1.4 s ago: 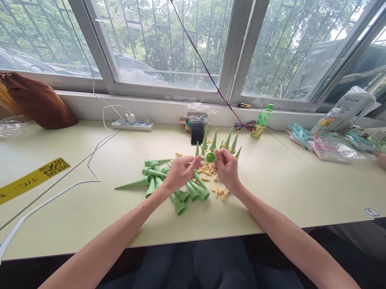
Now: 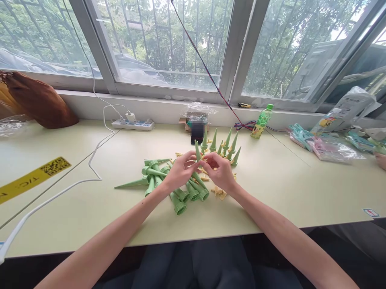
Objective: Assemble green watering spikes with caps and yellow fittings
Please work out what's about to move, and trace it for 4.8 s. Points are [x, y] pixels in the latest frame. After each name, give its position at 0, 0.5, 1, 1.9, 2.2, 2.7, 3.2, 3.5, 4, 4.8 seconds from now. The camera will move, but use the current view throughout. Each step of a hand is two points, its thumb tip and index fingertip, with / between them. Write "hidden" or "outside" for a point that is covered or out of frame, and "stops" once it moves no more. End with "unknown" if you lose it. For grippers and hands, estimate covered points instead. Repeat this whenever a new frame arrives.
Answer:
green watering spike: [198, 154] [200, 154] [200, 154] [199, 154] [200, 154] [198, 152] [191, 151] stops
left hand: [205, 164]/[206, 157] [206, 168]/[210, 157] [206, 168]/[210, 156] [205, 167]/[210, 157] [205, 167]/[210, 158] [205, 167]/[206, 157] [197, 159]/[192, 151] [194, 159]/[191, 155] [193, 160]/[192, 156] [197, 160]/[192, 156]
right hand: [200, 162]/[203, 162] [198, 167]/[204, 168] [199, 167]/[204, 168] [198, 167]/[203, 168] [198, 167]/[203, 168] [201, 162]/[202, 162] [204, 165]/[202, 165] [201, 170]/[197, 169] [196, 178]/[193, 179] [197, 174]/[195, 175]

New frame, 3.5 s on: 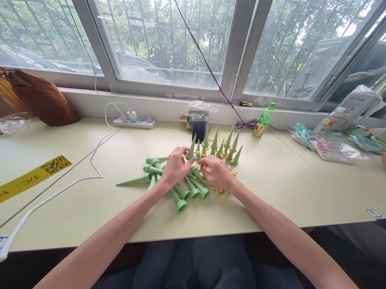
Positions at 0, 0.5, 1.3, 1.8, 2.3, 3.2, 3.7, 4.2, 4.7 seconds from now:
small yellow fitting: hidden hidden [198, 163] [203, 155] [205, 153] [204, 155] stops
left hand: [195, 157]/[192, 153] [194, 158]/[193, 154] [198, 159]/[193, 155] [202, 158]/[194, 160] [203, 159]/[199, 159] [207, 161]/[202, 161] [205, 162]/[202, 161] stops
right hand: [202, 168]/[198, 167] [197, 176]/[194, 177] [198, 172]/[196, 173] [205, 159]/[202, 157] [209, 155]/[205, 153] [208, 155]/[206, 154] [205, 157]/[203, 156] [204, 158]/[202, 159] [205, 156]/[204, 161]

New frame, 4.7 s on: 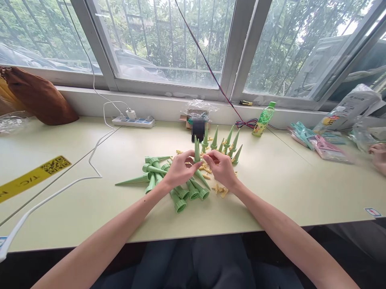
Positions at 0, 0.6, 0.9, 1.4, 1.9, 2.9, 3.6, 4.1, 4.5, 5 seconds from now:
right hand: [205, 155]/[204, 161] [204, 157]/[203, 157] [204, 157]/[203, 159] [205, 156]/[205, 161] [204, 156]/[205, 161] [205, 154]/[211, 167] [205, 156]/[206, 162] [204, 157]/[204, 157] [206, 155]/[209, 166] [204, 156]/[207, 165]

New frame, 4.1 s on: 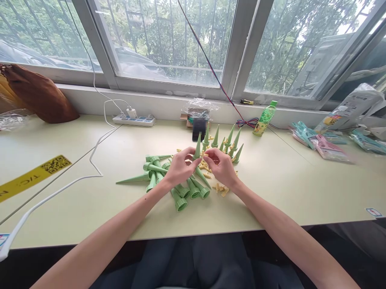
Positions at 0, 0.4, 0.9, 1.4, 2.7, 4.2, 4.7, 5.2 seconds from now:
green watering spike: [198, 149] [199, 151] [199, 151] [198, 150] [195, 151] [195, 157] stops
right hand: [204, 156]/[205, 156] [206, 154]/[209, 165] [205, 155]/[207, 164] [205, 156]/[206, 160] stops

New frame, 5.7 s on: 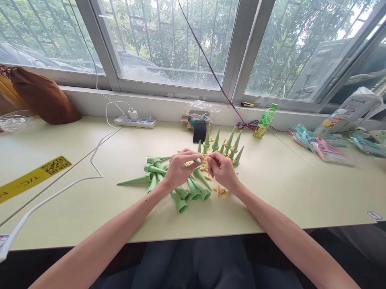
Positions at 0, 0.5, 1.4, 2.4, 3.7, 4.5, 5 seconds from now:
green watering spike: [197, 161] [198, 161] [197, 161] [198, 161] [198, 130] [199, 137] [200, 140]
small yellow fitting: [205, 158] [206, 159] [205, 159] [205, 158] [205, 135] [204, 142] [206, 144]
left hand: [203, 162]/[207, 160] [203, 162]/[207, 160] [202, 162]/[207, 160] [201, 161]/[206, 160] [206, 136]/[202, 136] [206, 143]/[201, 143] [197, 150]/[191, 156]
right hand: [208, 158]/[207, 163] [207, 157]/[208, 165] [207, 157]/[207, 164] [206, 157]/[206, 165] [196, 169]/[203, 178] stops

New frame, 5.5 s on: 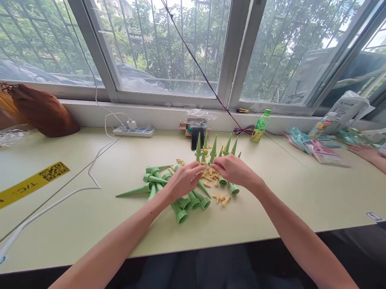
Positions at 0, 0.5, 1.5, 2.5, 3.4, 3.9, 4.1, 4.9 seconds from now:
right hand: [214, 165]/[221, 173] [240, 177]/[233, 174] [241, 181]/[228, 170] [231, 179]/[221, 174] [216, 166]/[217, 173] [213, 167]/[211, 169] [212, 167]/[211, 169] [214, 163]/[214, 166]

